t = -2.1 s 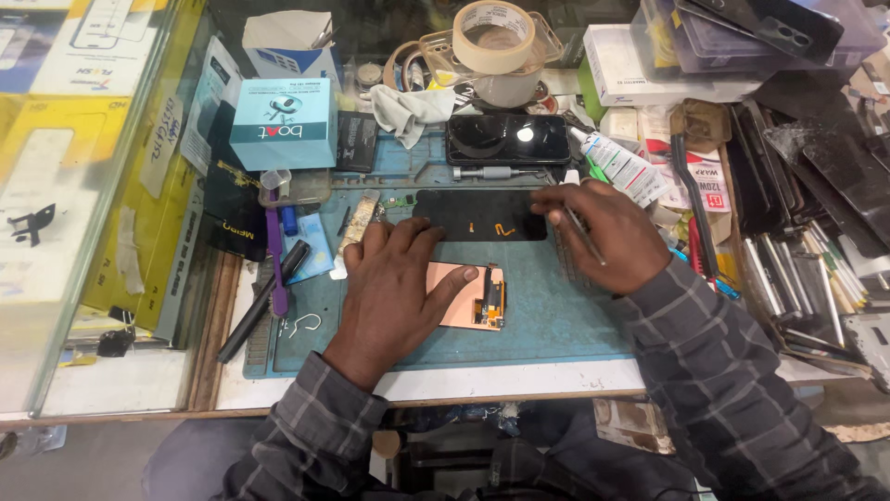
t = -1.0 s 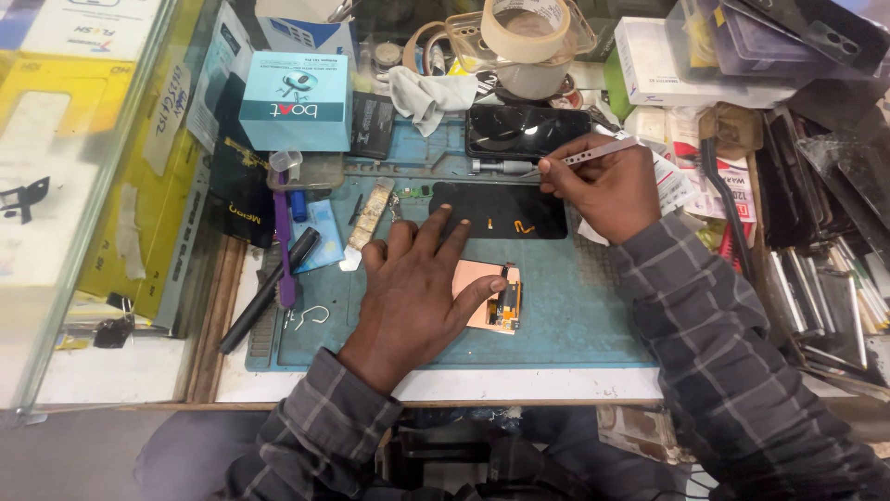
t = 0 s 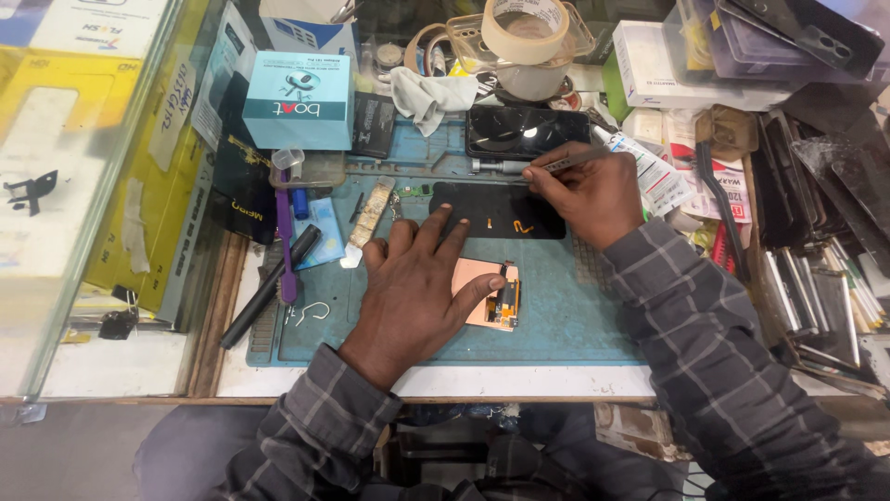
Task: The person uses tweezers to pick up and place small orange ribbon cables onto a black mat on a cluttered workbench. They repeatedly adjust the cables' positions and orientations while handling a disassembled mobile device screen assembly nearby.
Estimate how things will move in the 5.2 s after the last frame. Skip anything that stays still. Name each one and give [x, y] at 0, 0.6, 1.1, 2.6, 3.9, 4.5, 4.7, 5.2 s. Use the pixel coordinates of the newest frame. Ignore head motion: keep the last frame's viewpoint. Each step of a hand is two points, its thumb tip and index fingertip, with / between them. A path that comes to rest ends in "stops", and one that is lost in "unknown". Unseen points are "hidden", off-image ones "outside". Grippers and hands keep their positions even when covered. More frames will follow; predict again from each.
metal tweezers: [563, 164] [561, 166] [556, 175] [555, 190] [546, 191] [540, 199] [538, 202] [548, 195]
left hand: [501, 281]/[459, 225] [500, 284]/[457, 225] [499, 285]/[456, 227] [473, 258]/[465, 229] [455, 249]/[455, 243] [474, 261]/[461, 244] [476, 260]/[462, 249] [455, 245]/[451, 239]
right hand: [530, 171]/[534, 169] [533, 175]/[537, 171] [530, 185]/[533, 174] [531, 202]/[527, 199] [529, 202]/[524, 197] [523, 212]/[514, 206] [522, 215]/[513, 208] [531, 203]/[525, 200]

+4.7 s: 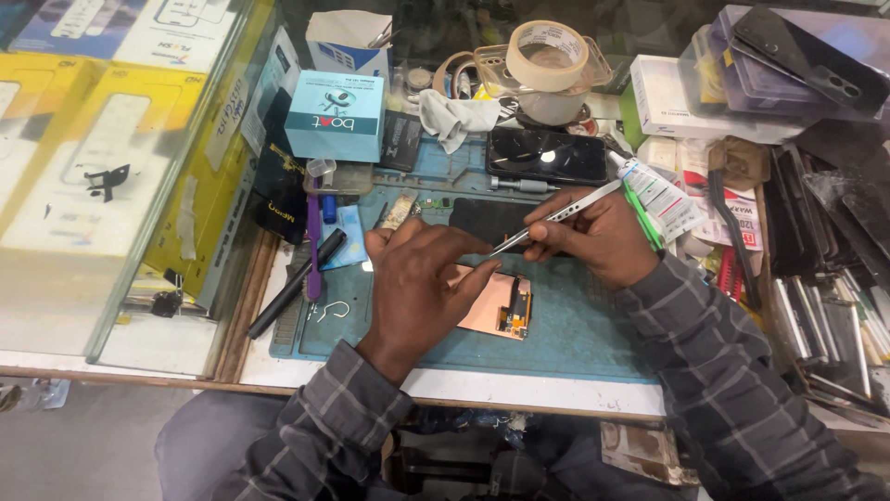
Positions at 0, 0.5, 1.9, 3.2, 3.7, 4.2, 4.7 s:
metal tweezers: [556, 217] [566, 211] [575, 207] stops
left hand: [496, 267]/[482, 256] [477, 251]/[473, 244] [15, 217]/[9, 205] [77, 190]/[101, 110] [77, 179]/[106, 132] [92, 167]/[123, 148] [51, 159]/[106, 163]
right hand: [540, 229]/[532, 222] [550, 218]/[543, 215] [556, 215]/[550, 209] stops

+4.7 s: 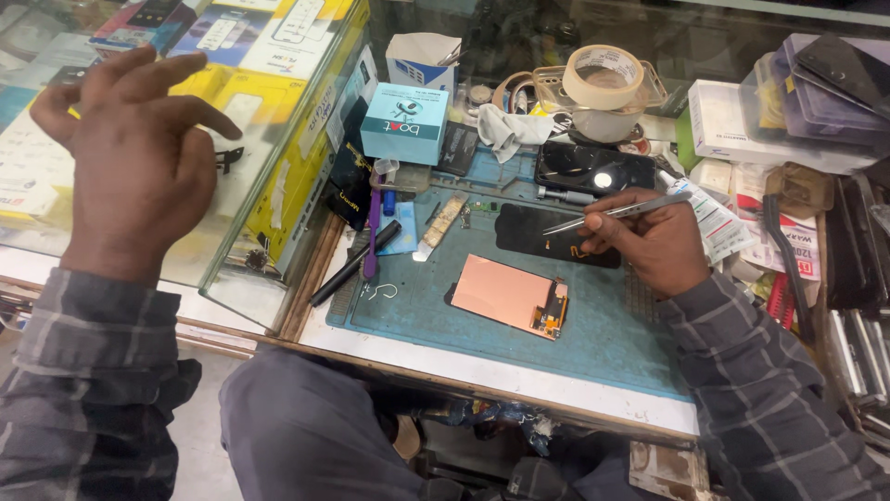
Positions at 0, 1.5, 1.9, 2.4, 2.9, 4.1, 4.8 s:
metal tweezers: [617, 213] [635, 203] [692, 198] [691, 197] [686, 195] [663, 198] [644, 217]
left hand: [192, 134]/[226, 142] [181, 137]/[205, 130] [406, 220]/[408, 197] [527, 211]/[525, 204] [543, 214]/[538, 210] [527, 230]/[520, 230] [534, 237]/[535, 218]
right hand: [595, 219]/[590, 214] [613, 210]/[607, 205] [662, 202]/[661, 193] [659, 199]/[667, 185] [654, 194]/[661, 194] [639, 201]/[643, 198] [623, 222]/[619, 217]

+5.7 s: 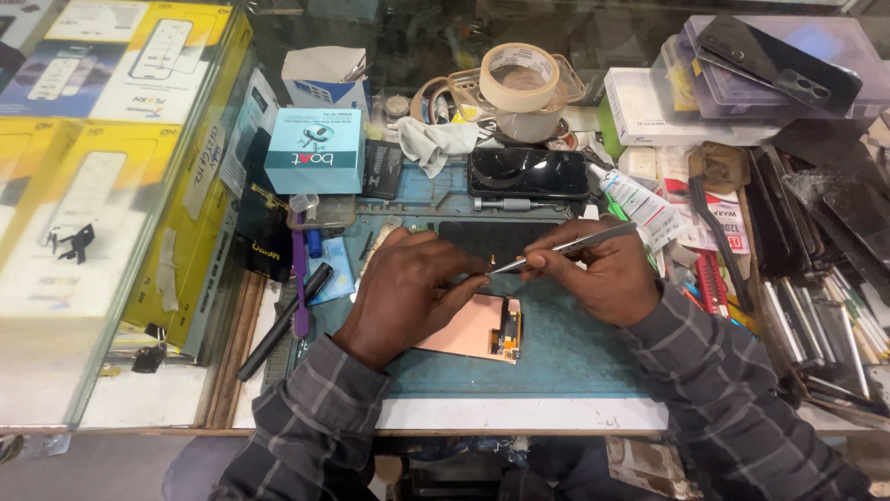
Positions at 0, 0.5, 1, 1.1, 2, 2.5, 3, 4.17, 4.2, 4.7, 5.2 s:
metal tweezers: [562, 249] [563, 245] [570, 241] [575, 238] [598, 221] [565, 240] [565, 240] [584, 224] [583, 225] [563, 232] [564, 231]
left hand: [481, 285]/[478, 273] [477, 283]/[476, 275] [308, 258]/[312, 253] [146, 249]/[138, 242] [447, 288]/[441, 274] [452, 294]/[449, 286] [451, 298]/[448, 289] [451, 301]/[448, 289] [452, 302]/[448, 289] [453, 302]/[449, 287] [461, 308]/[450, 280]
right hand: [538, 259]/[533, 255] [542, 255]/[537, 248] [552, 246]/[549, 240] [555, 243]/[552, 236] [570, 222]/[571, 227] [542, 247]/[549, 249] [542, 246]/[545, 248] [560, 223]/[562, 242] [560, 223]/[561, 240] [536, 252]/[544, 249] [539, 245]/[545, 240]

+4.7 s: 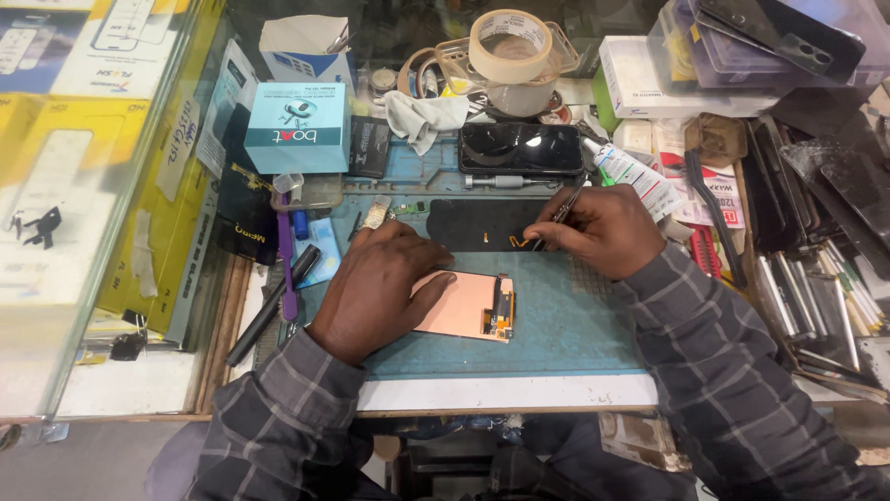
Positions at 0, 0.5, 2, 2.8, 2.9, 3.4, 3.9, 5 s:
metal tweezers: [562, 210] [563, 209] [520, 213] [497, 213] stops
left hand: [450, 283]/[445, 267] [458, 288]/[447, 260] [472, 295]/[455, 245] stops
right hand: [534, 231]/[543, 228] [538, 224]/[544, 219] [518, 219]/[509, 200] [495, 218]/[484, 203] [495, 219]/[484, 203] [494, 222]/[481, 204] [500, 221]/[488, 206] [495, 223]/[479, 205]

